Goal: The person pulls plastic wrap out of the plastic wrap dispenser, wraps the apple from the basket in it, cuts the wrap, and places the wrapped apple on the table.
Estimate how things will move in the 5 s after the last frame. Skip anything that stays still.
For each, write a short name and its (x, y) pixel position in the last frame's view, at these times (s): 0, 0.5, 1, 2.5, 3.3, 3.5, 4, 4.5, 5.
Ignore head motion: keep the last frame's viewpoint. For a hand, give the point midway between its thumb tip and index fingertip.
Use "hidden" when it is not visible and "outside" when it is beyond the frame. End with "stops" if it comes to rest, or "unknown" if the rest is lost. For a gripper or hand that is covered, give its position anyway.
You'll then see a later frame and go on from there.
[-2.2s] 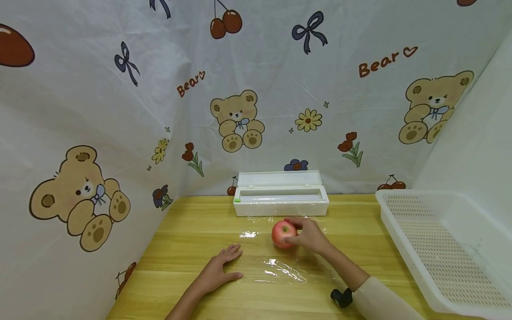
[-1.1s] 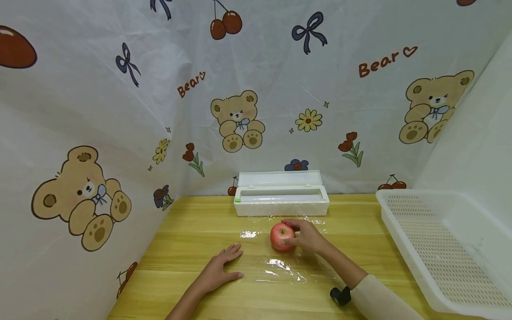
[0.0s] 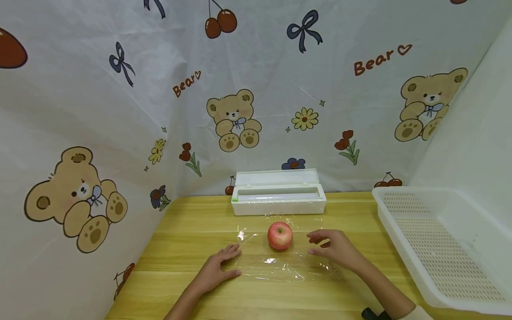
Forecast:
clear plastic wrap sheet: (282, 252) (282, 252) (282, 252) (283, 250) (283, 249) (283, 248) (284, 244) (284, 240) (283, 236)
left hand: (244, 263) (244, 262) (244, 263) (245, 267) (245, 272) (245, 268) (243, 255) (244, 246) (244, 240)
right hand: (311, 245) (328, 259) (333, 267) (335, 267) (334, 264) (334, 263) (336, 252) (334, 243) (334, 239)

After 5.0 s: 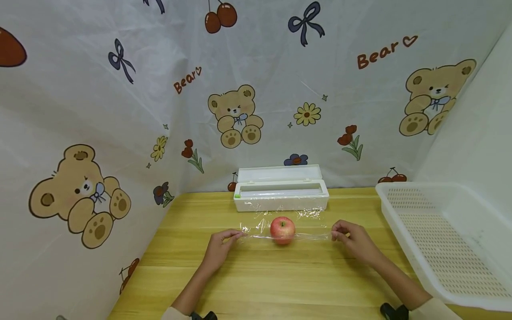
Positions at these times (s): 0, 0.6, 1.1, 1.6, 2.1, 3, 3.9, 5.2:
red apple: (282, 230) (282, 230) (282, 230) (283, 227) (281, 224) (281, 221) stops
clear plastic wrap sheet: (286, 232) (286, 231) (285, 228) (286, 226) (285, 223) (285, 221) stops
left hand: (246, 236) (247, 231) (247, 229) (247, 225) (247, 221) (247, 214) stops
right hand: (337, 235) (337, 233) (337, 231) (337, 228) (334, 223) (332, 217) (326, 212) (325, 211)

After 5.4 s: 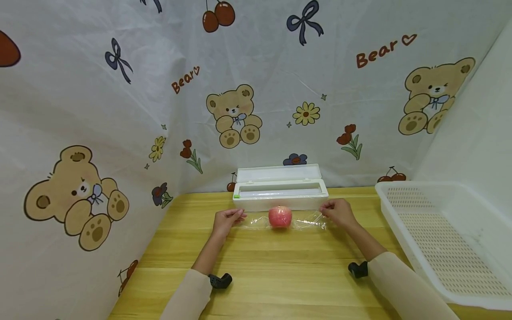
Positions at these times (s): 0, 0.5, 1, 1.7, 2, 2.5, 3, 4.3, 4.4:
left hand: (246, 211) (246, 210) (244, 210) (240, 203) (259, 205) (282, 220) (283, 221) (280, 217) (280, 217)
right hand: (325, 211) (324, 210) (325, 210) (324, 210) (324, 210) (324, 211) (325, 212) (328, 199) (323, 197)

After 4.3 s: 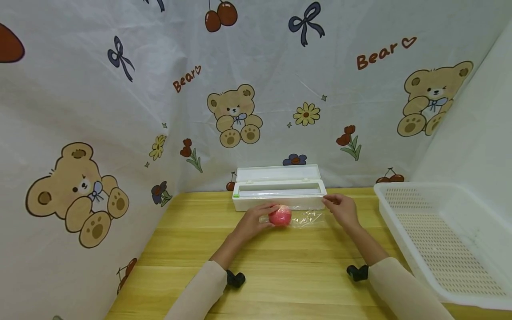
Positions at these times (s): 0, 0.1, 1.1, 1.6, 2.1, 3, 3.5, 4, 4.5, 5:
right hand: (327, 199) (322, 197) (289, 215) (287, 215) (286, 214) (285, 214) (284, 214) (284, 215) (285, 218) (286, 220)

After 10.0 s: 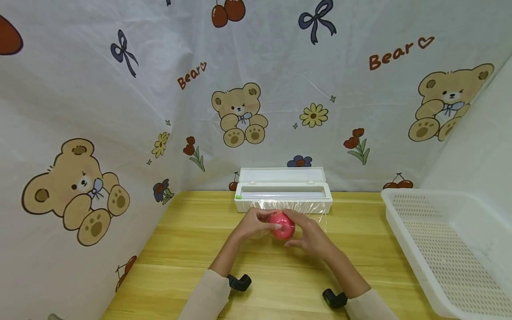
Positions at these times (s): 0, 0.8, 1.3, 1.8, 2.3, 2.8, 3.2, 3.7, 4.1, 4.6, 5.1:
left hand: (284, 220) (283, 219) (285, 220) (280, 215) (281, 214) (283, 230) (287, 234) stops
right hand: (287, 229) (286, 230) (286, 230) (286, 231) (286, 232) (286, 233) (287, 233) (287, 232) (287, 232) (286, 233) (294, 221)

